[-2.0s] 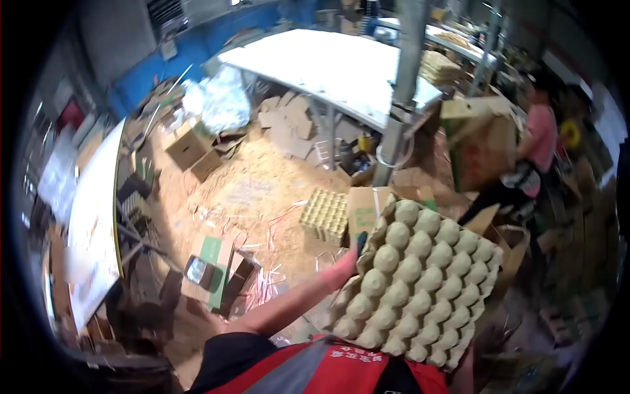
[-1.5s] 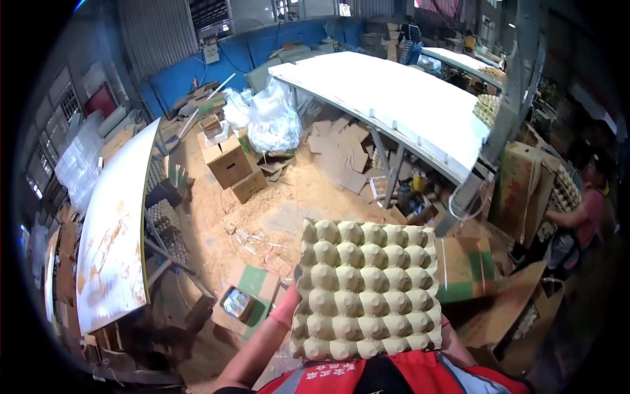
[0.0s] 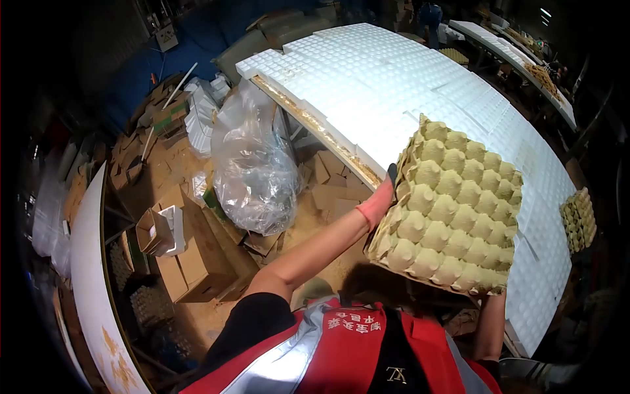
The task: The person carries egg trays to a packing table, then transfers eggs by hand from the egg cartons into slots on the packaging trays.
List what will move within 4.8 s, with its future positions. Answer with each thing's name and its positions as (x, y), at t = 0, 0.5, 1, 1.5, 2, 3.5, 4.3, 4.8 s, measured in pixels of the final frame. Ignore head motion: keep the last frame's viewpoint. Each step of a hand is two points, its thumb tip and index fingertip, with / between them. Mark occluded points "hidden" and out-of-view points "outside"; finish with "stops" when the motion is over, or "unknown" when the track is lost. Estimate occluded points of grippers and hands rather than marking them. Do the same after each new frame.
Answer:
empty green pulp egg tray: (453, 207) (468, 187) (495, 202) (426, 76) (423, 90) (415, 96) stops
stack of filled egg trays: (443, 227) (447, 193) (440, 160) (436, 164) stops
white foam packaging tray: hidden (259, 64) (259, 64) (259, 64) (262, 57) (260, 88) (257, 107) (257, 107)
left hand: (400, 164)/(427, 173) (415, 131)/(425, 141) (293, 94)/(292, 95) (242, 79)/(234, 78) (253, 68)/(255, 64) (257, 119)/(258, 116) (245, 93)/(242, 90) (238, 149)/(237, 138)
right hand: (499, 235)/(489, 224) (498, 199)/(495, 195) (525, 193)/(525, 189) (384, 46)/(382, 36) (371, 78)/(373, 71) (329, 99)/(337, 91) (330, 100)/(337, 90) (331, 104)/(336, 93)

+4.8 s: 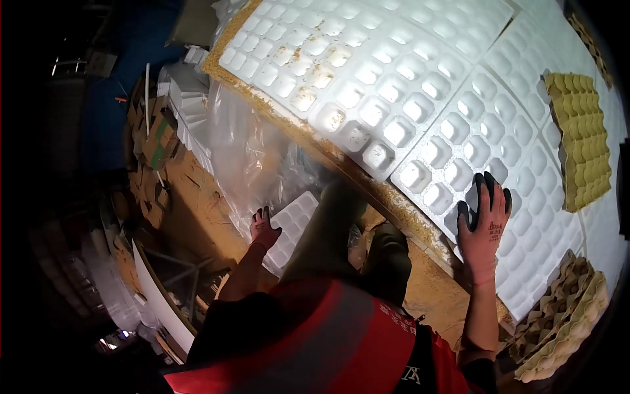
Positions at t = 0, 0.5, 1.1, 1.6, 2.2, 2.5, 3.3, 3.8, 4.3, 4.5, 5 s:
white foam packaging tray: (292, 230) (306, 221) (175, 159) (167, 34) (227, 16) (228, 21) (230, 31) stops
green pulp tray of eggs: (571, 330) (571, 330) (571, 330) (571, 330) (571, 330) (575, 337) (594, 298) (363, 14) (352, 13) stops
handful of brown eggs: hidden hidden hidden hidden hidden hidden hidden hidden (288, 16) (252, 13) (231, 8)
handful of brown eggs: hidden hidden hidden hidden hidden hidden hidden hidden (308, 16) (298, 0) outside
left hand: (280, 230)/(266, 207) (295, 215)/(293, 212) (166, 155)/(162, 147) (157, 47)/(151, 42) (215, 19)/(214, 8) outside unknown

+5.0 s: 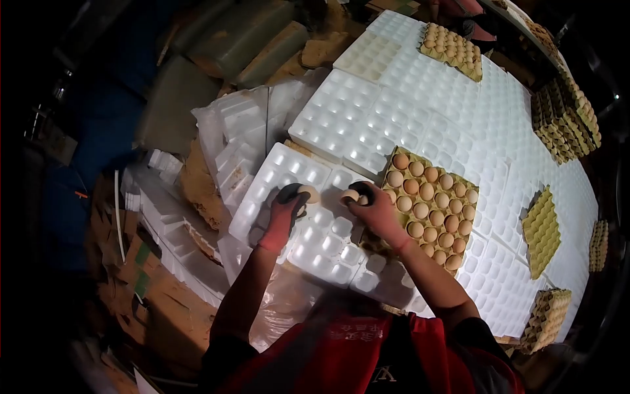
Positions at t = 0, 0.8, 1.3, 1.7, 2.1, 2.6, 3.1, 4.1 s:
white foam packaging tray: (276, 199) (290, 198) (285, 190) stops
handful of brown eggs: (307, 195) (315, 180) stops
handful of brown eggs: (354, 197) (340, 186) stops
handful of brown eggs: hidden hidden (389, 191) (396, 172) (399, 158) (334, 135) (346, 125) (338, 130)
handful of brown eggs: hidden hidden (421, 186) (425, 169) (442, 162) (372, 140) stops
left hand: (317, 202)/(313, 190) (265, 184)/(254, 169) (394, 200)/(396, 187) (397, 181)/(402, 161) (393, 154)/(395, 145) (341, 138)/(347, 125) (358, 116)/(359, 102) (418, 234)/(420, 219)
right hand: (355, 201)/(358, 189) (371, 244)/(372, 226) (422, 191)/(431, 187) (428, 178)/(429, 158) (449, 146)/(432, 148) (366, 126)/(367, 117) (421, 148)/(421, 138) (460, 258)/(465, 234)

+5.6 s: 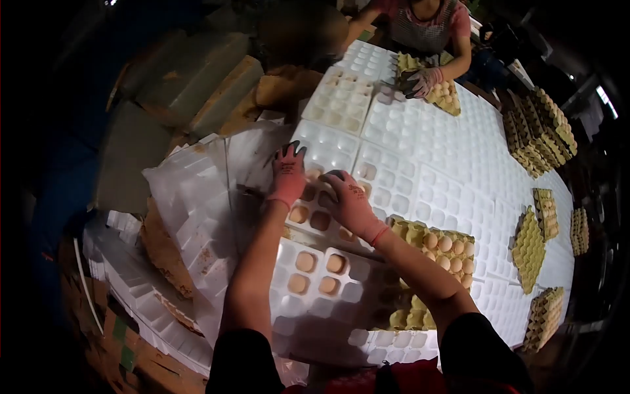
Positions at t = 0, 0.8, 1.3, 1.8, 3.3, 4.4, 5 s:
handful of brown eggs: (287, 167) (299, 193) stops
handful of brown eggs: hidden (440, 255) (419, 220) (320, 165) hidden hidden hidden
handful of brown eggs: hidden (468, 260) (460, 240) (376, 160) hidden hidden hidden
handful of brown eggs: hidden hidden hidden hidden (459, 273) (381, 178) (400, 195)
handful of brown eggs: hidden hidden hidden hidden (482, 298) (415, 176) (404, 175)
left hand: (301, 165)/(298, 147) (443, 268)/(444, 253) (423, 220)/(420, 212) (327, 158)/(324, 155) (452, 294)/(462, 281) (390, 197)/(392, 181) (407, 195)/(402, 185)
right hand: (326, 204)/(324, 180) (459, 275)/(466, 259) (457, 246)/(454, 238) (370, 161)/(371, 148) (489, 306)/(493, 288) (412, 177)/(416, 167) (406, 185)/(407, 176)

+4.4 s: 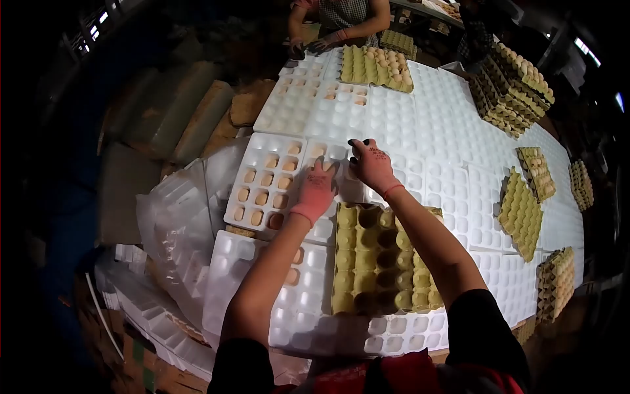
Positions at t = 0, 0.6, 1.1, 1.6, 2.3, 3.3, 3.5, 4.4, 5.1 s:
green pulp tray of eggs: (387, 258) (387, 258) (387, 258) (387, 258) (387, 258) (395, 260) (478, 207) (524, 206) (524, 206)
green pulp tray of eggs: (562, 282) (562, 282) (562, 282) (562, 282) (562, 282) (562, 282) (562, 282) (563, 284) (477, 282)
handful of brown eggs: (320, 167) (339, 180) (335, 152) hidden hidden hidden hidden hidden hidden
handful of brown eggs: (358, 160) (350, 161) (355, 173) (355, 173) hidden hidden hidden hidden hidden
handful of brown eggs: hidden hidden (432, 220) (434, 222) (300, 215) hidden hidden hidden hidden
pale egg: hidden hidden hidden (469, 227) (301, 168) hidden hidden hidden hidden
left hand: (333, 184)/(332, 168) (344, 178)/(342, 170) (340, 154)/(341, 140) (421, 236)/(428, 216) (315, 223)/(305, 204) (335, 275)/(330, 253) (449, 224)/(450, 203) (569, 301)/(567, 297) (472, 295)/(455, 280)
right hand: (350, 160)/(353, 150) (349, 170)/(349, 161) (440, 214)/(440, 206) (464, 236)/(468, 222) (302, 175)/(301, 158) (486, 252)/(490, 239) (543, 286)/(547, 277) (582, 273)/(576, 281) (509, 297)/(509, 291)

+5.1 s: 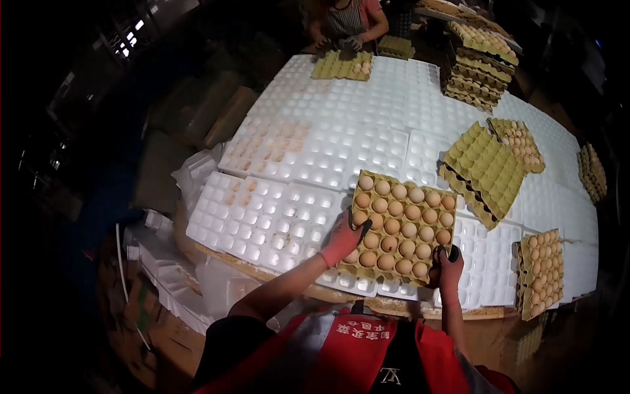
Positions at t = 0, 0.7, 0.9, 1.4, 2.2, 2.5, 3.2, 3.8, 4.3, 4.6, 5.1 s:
handful of brown eggs: hidden (332, 233) (348, 220) (303, 207) (308, 205) stops
handful of brown eggs: hidden (381, 236) (374, 221) (334, 186) stops
handful of brown eggs: hidden hidden hidden hidden (348, 201) (358, 188) (314, 167) (319, 143) (325, 164) stops
handful of brown eggs: hidden hidden hidden hidden (383, 196) (393, 181) (342, 159) (342, 138) (344, 154) stops
handful of brown eggs: hidden hidden hidden hidden hidden hidden hidden hidden (409, 247) (403, 252) (413, 221)
left hand: (368, 223)/(356, 208) (341, 235)/(340, 227) (344, 239)/(351, 223) (301, 211)/(306, 199) (352, 204)/(350, 194) (355, 201)/(360, 185) (316, 177)/(315, 163) (324, 141)/(321, 127) (361, 224)/(369, 210) (380, 262)/(384, 247) (388, 239)/(398, 223)
right hand: (441, 252)/(444, 246) (366, 238)/(372, 226) (361, 234)/(365, 224) (320, 177)/(325, 168) (376, 198)/(382, 190) (386, 182)/(389, 173) (333, 160)/(337, 150) (342, 136)/(342, 130) (412, 258)/(416, 242) (397, 261)/(403, 244) (413, 231)/(417, 211)

